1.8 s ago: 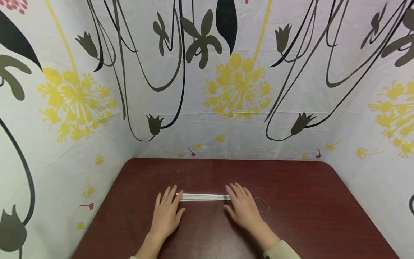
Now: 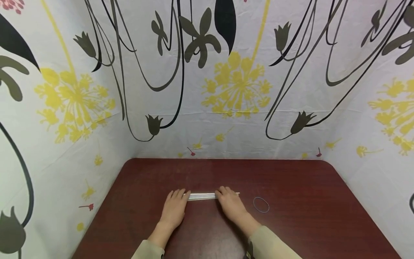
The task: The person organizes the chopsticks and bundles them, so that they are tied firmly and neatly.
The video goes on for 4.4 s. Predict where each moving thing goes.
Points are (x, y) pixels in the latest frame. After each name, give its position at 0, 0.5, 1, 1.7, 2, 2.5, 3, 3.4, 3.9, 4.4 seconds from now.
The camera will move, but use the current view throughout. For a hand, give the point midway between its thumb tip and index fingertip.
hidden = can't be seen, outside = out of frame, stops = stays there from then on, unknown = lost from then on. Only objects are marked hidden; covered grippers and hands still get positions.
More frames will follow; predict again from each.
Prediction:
left hand: (190, 198) (191, 198) (192, 199) (191, 200) (191, 202) (192, 202) (193, 206) (196, 204) (189, 196) (194, 195)
right hand: (224, 196) (223, 196) (222, 197) (223, 198) (223, 199) (223, 197) (223, 203) (224, 204) (228, 185) (232, 181)

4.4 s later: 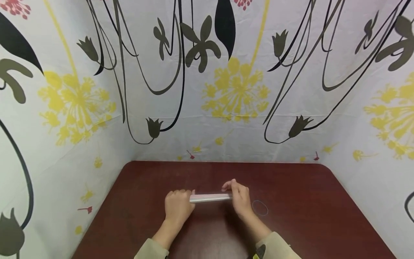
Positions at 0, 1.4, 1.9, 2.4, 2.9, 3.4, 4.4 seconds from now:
bunch of white chopsticks: (207, 198) (206, 201) (205, 200) (204, 202) (199, 203) stops
blue rubber band: (260, 208) (260, 208) (260, 208) (260, 208) (259, 207) (257, 206) (245, 202)
left hand: (193, 198) (195, 201) (193, 198) (191, 197) (183, 200) (185, 201) (186, 203)
right hand: (231, 184) (237, 178) (236, 178) (236, 180) (244, 186) (263, 199) (243, 201)

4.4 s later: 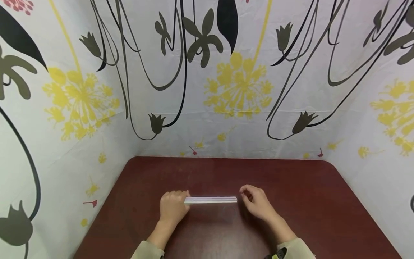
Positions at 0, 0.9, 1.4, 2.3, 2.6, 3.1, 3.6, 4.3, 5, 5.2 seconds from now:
bunch of white chopsticks: (202, 200) (201, 200) (196, 193) (201, 188) (201, 185) (205, 188) (207, 192) (203, 187) stops
blue rubber band: (247, 198) (237, 195) (228, 193) (225, 198) (233, 197) (230, 194) (234, 195) (233, 192) (230, 190) (229, 189)
left hand: (188, 198) (187, 198) (182, 193) (185, 187) (184, 185) (189, 184) stops
right hand: (244, 197) (239, 191) (235, 201) (218, 216) (234, 198) (232, 196) (242, 191) (242, 195) (223, 202) (222, 204)

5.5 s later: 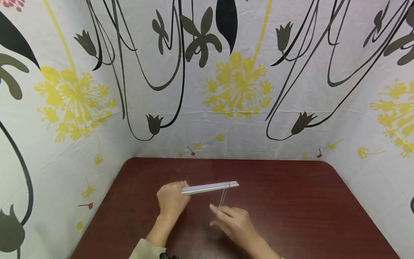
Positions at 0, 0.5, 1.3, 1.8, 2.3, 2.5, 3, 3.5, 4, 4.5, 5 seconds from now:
bunch of white chopsticks: (202, 189) (204, 191) (208, 199) (206, 196) (204, 195) (205, 195) (212, 197) (211, 199) stops
blue rubber band: (224, 194) (229, 196) (237, 202) (234, 198) (232, 194) (232, 194) (230, 199) (228, 200) (225, 200) (225, 200) (223, 203)
left hand: (186, 190) (188, 189) (191, 192) (190, 191) (189, 190) (189, 190) (193, 191) stops
right hand: (214, 215) (231, 201) (237, 201) (240, 198) (245, 194) (240, 196) (232, 200) (231, 202) (234, 204) (226, 201) (224, 205)

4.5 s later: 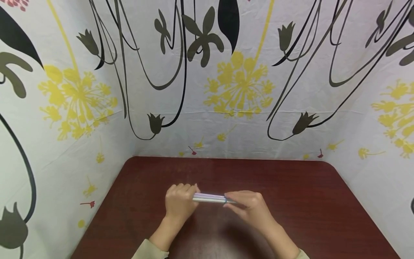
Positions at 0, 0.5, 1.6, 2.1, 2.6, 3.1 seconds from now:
blue rubber band: (226, 199) (224, 202) (217, 201) (214, 197) (220, 195) (219, 195)
left hand: (196, 191) (196, 192) (198, 194) (198, 191) (206, 197) (205, 195)
right hand: (227, 201) (224, 204) (220, 204) (228, 199) (234, 195) (235, 195)

